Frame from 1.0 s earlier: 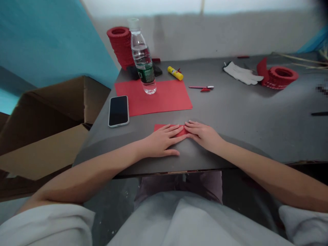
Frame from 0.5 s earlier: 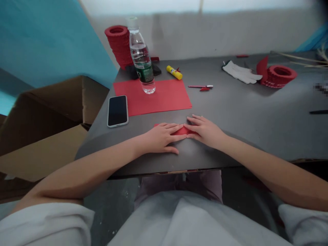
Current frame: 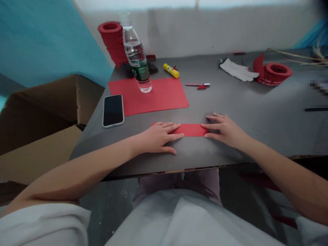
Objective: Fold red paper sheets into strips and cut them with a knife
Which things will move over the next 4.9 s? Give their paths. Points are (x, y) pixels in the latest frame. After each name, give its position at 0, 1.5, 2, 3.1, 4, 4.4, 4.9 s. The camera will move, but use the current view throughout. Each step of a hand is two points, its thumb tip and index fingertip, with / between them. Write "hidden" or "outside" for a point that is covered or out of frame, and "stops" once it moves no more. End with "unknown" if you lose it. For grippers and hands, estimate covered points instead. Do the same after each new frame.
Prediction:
folded red paper strip: (182, 130) (177, 130) (179, 129) (179, 126) (182, 122) (186, 101) (172, 28)
left hand: (176, 153)/(184, 135) (144, 146)/(153, 136) (157, 132)/(158, 123) (181, 132)/(174, 128) (186, 131)/(187, 132) (180, 122)/(178, 124) (159, 53)/(184, 63)
right hand: (205, 134)/(201, 125) (205, 143)/(195, 135) (213, 132)/(205, 129) (206, 129)/(203, 131) (201, 97)/(200, 100) (212, 77)/(207, 80) (198, 86)/(198, 86)

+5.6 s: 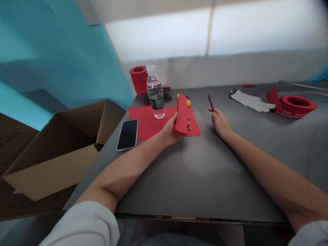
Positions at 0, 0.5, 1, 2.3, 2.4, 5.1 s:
folded red paper strip: (182, 113) (181, 119) (179, 118) (175, 110) (167, 107) (163, 107)
pink utility knife: (212, 107) (201, 113) (197, 116) (219, 84) (243, 96) hidden
left hand: (178, 112)/(191, 119) (174, 115)/(187, 122) (176, 117)/(186, 121) (162, 98)/(185, 105) (152, 93)/(181, 101) (154, 94)/(176, 100)
right hand: (212, 114)/(208, 112) (201, 121)/(199, 116) (200, 121)/(202, 125) (226, 98)/(218, 97) (250, 107)/(246, 95) unknown

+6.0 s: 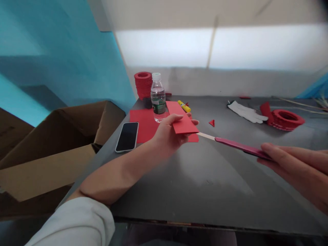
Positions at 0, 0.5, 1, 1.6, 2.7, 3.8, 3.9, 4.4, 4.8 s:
folded red paper strip: (180, 118) (183, 150) (180, 151) (179, 153) hidden (179, 153) stops
pink utility knife: hidden (230, 178) (230, 181) (222, 180) (222, 173) (219, 170) (219, 171) (216, 168) (213, 164)
left hand: (184, 117)/(191, 114) (191, 156)/(197, 157) (189, 159)/(195, 154) (195, 191)/(201, 172) unknown

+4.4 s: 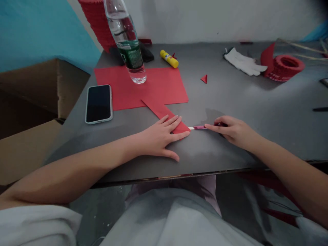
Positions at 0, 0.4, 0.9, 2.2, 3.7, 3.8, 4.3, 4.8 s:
folded red paper strip: (165, 115) (165, 115) (168, 126) (169, 126) (168, 127) (168, 127) (169, 127) hidden
pink utility knife: (205, 127) (202, 124) (205, 136) (198, 131) (189, 123) (189, 122) (196, 123) (189, 119)
left hand: (179, 162)/(190, 133) (180, 161)/(189, 133) (182, 176)/(189, 136) (173, 163)/(184, 139) (169, 163)/(183, 137) (168, 163)/(181, 133) (168, 154)/(178, 130) unknown
right hand: (221, 129)/(206, 128) (216, 125)/(201, 125) (222, 137)/(205, 136) (214, 133)/(198, 131) (204, 123)/(190, 123) (203, 122)/(189, 123) (212, 124)/(196, 123) (204, 119)/(189, 119)

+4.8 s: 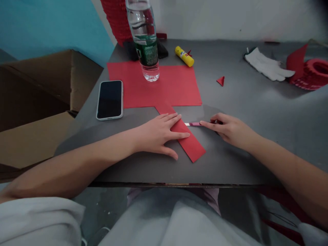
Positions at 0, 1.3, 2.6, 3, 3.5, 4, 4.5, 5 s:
folded red paper strip: hidden (179, 130) (181, 134) (183, 141) stops
pink utility knife: (201, 124) (196, 122) (199, 126) (202, 133) (200, 130) (197, 127) (197, 127) (195, 124)
right hand: (218, 126)/(201, 124) (213, 126)/(197, 122) (218, 131)/(199, 126) (222, 140)/(203, 133) (219, 136)/(200, 130) (217, 133)/(197, 127) (216, 133)/(197, 127) (214, 130)/(194, 124)

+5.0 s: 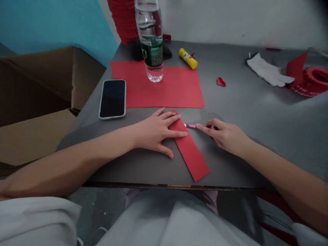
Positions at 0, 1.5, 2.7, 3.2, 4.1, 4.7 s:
pink utility knife: (197, 126) (193, 119) (192, 115) (195, 115) (195, 113) (202, 111)
left hand: (173, 157)/(187, 134) (172, 150)/(183, 123) (173, 148)/(181, 124) (174, 148)/(182, 123) (173, 147)/(180, 123) (175, 142)/(180, 123)
right hand: (216, 133)/(196, 126) (208, 124)/(193, 118) (206, 120)/(191, 114) (211, 122)/(195, 116) (209, 118)/(195, 113) (211, 117)/(202, 109)

